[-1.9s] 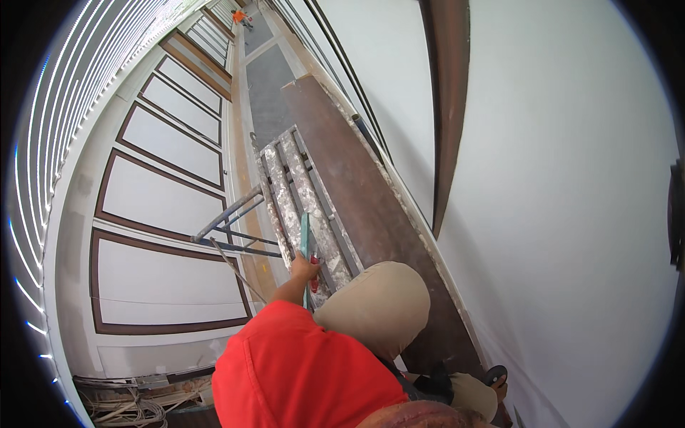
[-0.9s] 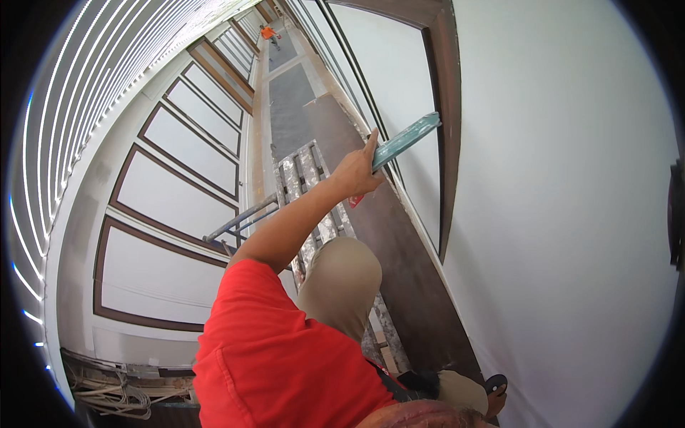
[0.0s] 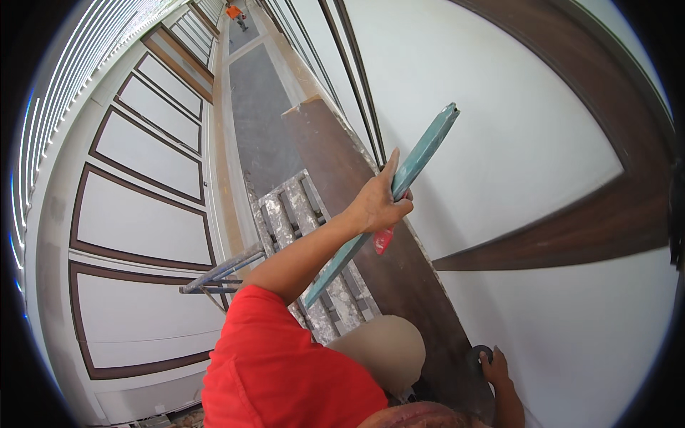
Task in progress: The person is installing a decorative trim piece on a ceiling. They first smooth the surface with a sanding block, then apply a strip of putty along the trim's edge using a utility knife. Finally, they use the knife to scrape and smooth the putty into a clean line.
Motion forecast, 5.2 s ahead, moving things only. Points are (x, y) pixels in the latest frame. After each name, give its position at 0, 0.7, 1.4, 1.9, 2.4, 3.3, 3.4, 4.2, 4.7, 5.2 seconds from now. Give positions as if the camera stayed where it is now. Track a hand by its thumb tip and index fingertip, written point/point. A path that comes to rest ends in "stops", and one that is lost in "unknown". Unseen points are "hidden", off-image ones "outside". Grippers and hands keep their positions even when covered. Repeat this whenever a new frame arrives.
teal metal straightedge bar: (387, 198) (358, 166) (452, 207) (630, 352) (646, 339) (650, 300) (655, 279) (615, 299) (633, 358) (623, 382)
red utility knife: (386, 232) (360, 205) (465, 270) (592, 388) (601, 386) (616, 357) (624, 335) (629, 296) (617, 378) (614, 398)
black round roll: (482, 355) (473, 350) hidden hidden hidden hidden hidden hidden (450, 373) (450, 373)
left hand: (406, 204)/(391, 151) (371, 176)/(356, 120) (494, 233)/(436, 82) unknown
right hand: (482, 356)/(491, 356) (468, 351)/(476, 357) (449, 365)/(470, 345) (447, 366)/(468, 345) (442, 368)/(470, 357) (439, 384)/(463, 376) (438, 383)/(461, 375) (476, 378)/(491, 367) unknown

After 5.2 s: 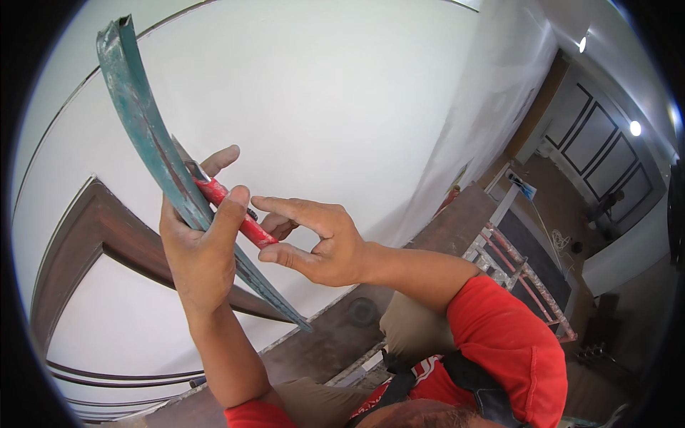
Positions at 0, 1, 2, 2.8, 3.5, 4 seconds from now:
teal metal straightedge bar: (198, 214) (204, 239) (170, 202) (69, 302) (56, 251) (55, 255)
red utility knife: (227, 203) (312, 127) (286, 187) (201, 298) (137, 228) (138, 227)
left hand: (242, 186)/(211, 155) (122, 172)/(127, 160) (153, 161)/(160, 169) unknown
right hand: (267, 259)/(256, 197) (322, 150)/(295, 149) (275, 204)/(269, 193) (197, 284)/(168, 266) (137, 203)/(112, 188) (139, 204)/(114, 195)

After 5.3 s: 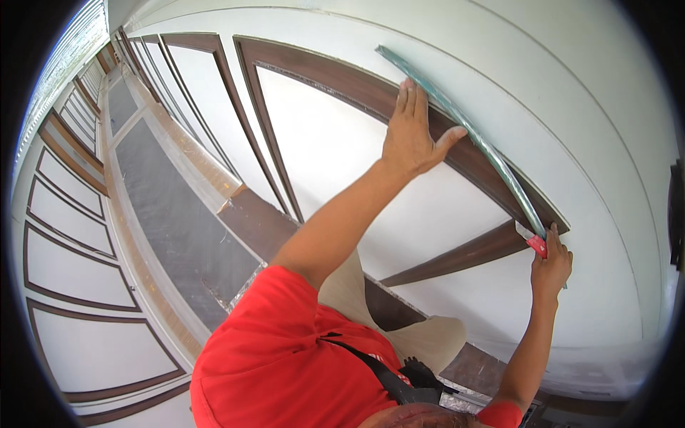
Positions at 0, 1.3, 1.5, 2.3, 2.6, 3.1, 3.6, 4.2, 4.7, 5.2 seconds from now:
teal metal straightedge bar: (476, 139) (458, 87) (458, 88) (469, 91) (463, 86) (469, 91) (486, 103) (494, 105) stops
red utility knife: (535, 243) (550, 198) (553, 197) (565, 208) (564, 208) (561, 206) (563, 212) (566, 210) stops
left hand: (464, 136)/(418, 84) (367, 31)/(322, 42) (373, 34)/(329, 45) (451, 87)/(370, 49) (450, 88)/(366, 47) (444, 86)/(364, 47) (442, 83)/(359, 45) (439, 81)/(353, 43) stops
right hand: (545, 250)/(550, 229) (566, 206)/(573, 171) (567, 209)/(579, 175) (572, 219)/(589, 189) (572, 219)/(588, 189) (571, 217)/(588, 189) (573, 219)/(592, 197) stops

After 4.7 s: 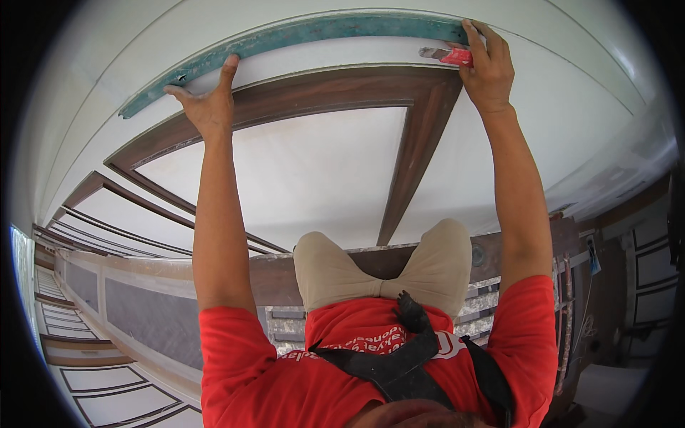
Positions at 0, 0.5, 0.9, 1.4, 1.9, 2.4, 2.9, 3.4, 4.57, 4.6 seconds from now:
teal metal straightedge bar: (298, 32) (298, 32) (295, 33) (295, 31) (284, 35) (271, 33) (256, 40) (276, 37) stops
red utility knife: (454, 56) (455, 55) (456, 55) (457, 52) (433, 65) (273, 58) (418, 24) (477, 41) (487, 49) (485, 49)
left hand: (240, 58)/(166, 93) (239, 59)/(165, 93) (238, 58)/(164, 93) (238, 58)/(165, 93) (248, 56)/(170, 87) (255, 51)/(176, 85) (261, 51)/(181, 83) (253, 54)/(177, 87) stops
right hand: (468, 54)/(464, 20) (470, 54)/(463, 19) (471, 53)/(464, 20) (472, 52)/(465, 18) (411, 72)/(430, 46) (275, 73)/(277, 41) (408, 34)/outside (470, 44)/(479, 20) (480, 46)/(482, 23) (480, 45)/(482, 23)

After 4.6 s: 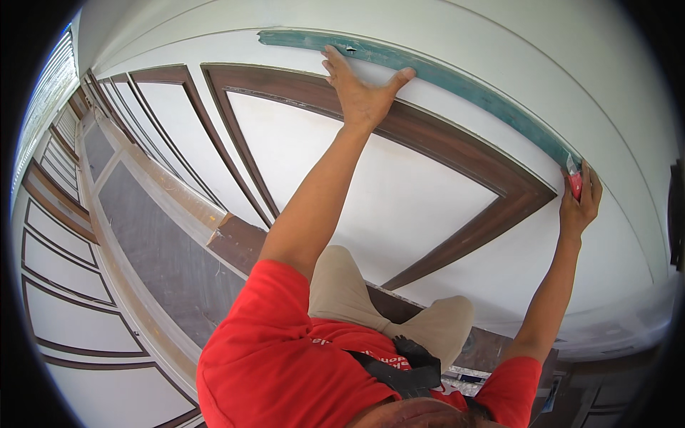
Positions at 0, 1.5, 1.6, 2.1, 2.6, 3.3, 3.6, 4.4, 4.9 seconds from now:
teal metal straightedge bar: (441, 76) (430, 70) (435, 72) (439, 74) (443, 77) (421, 74) (420, 74) (439, 95) (443, 105)
red utility knife: (575, 181) (338, 51) (320, 44) (310, 38) (321, 39) (395, 58) (433, 75) (513, 122) (548, 155)
left hand: (415, 76)/(326, 53) (404, 71)/(336, 49) (404, 71)/(340, 48) unknown
right hand: (572, 175)/(584, 160) (363, 81)/(367, 51) (344, 78)/(346, 44) (336, 70)/(335, 38) (347, 64)/(344, 35) (439, 93)/(420, 58) (475, 115)/(456, 79) (534, 160)/(530, 125) (565, 195)/(564, 159)

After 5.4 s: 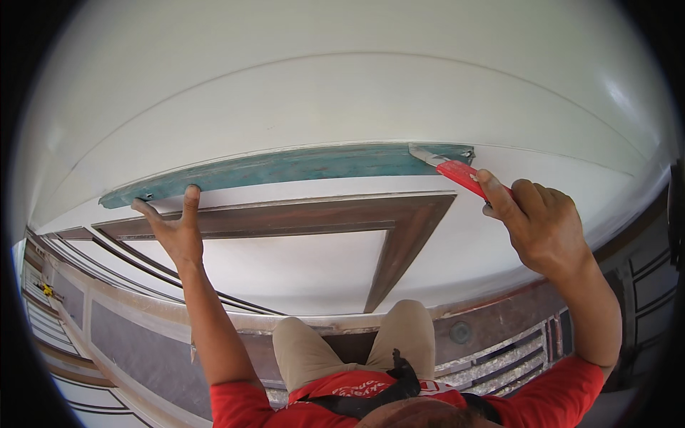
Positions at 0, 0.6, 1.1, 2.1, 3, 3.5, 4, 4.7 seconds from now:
teal metal straightedge bar: (280, 164) (285, 161) (263, 156) (229, 158) (225, 165) (254, 172) (279, 172) (298, 170)
red utility knife: (460, 174) (497, 174) (498, 182) (129, 190) (200, 178) (290, 174) (376, 175) (468, 179)
right hand: (498, 207)/(484, 168) (524, 207)/(516, 171) (527, 216)/(515, 178) (155, 206)/(143, 177) (256, 194)/(214, 168) (356, 201)/(310, 167) (440, 207)/(403, 169) (510, 216)/(492, 177)

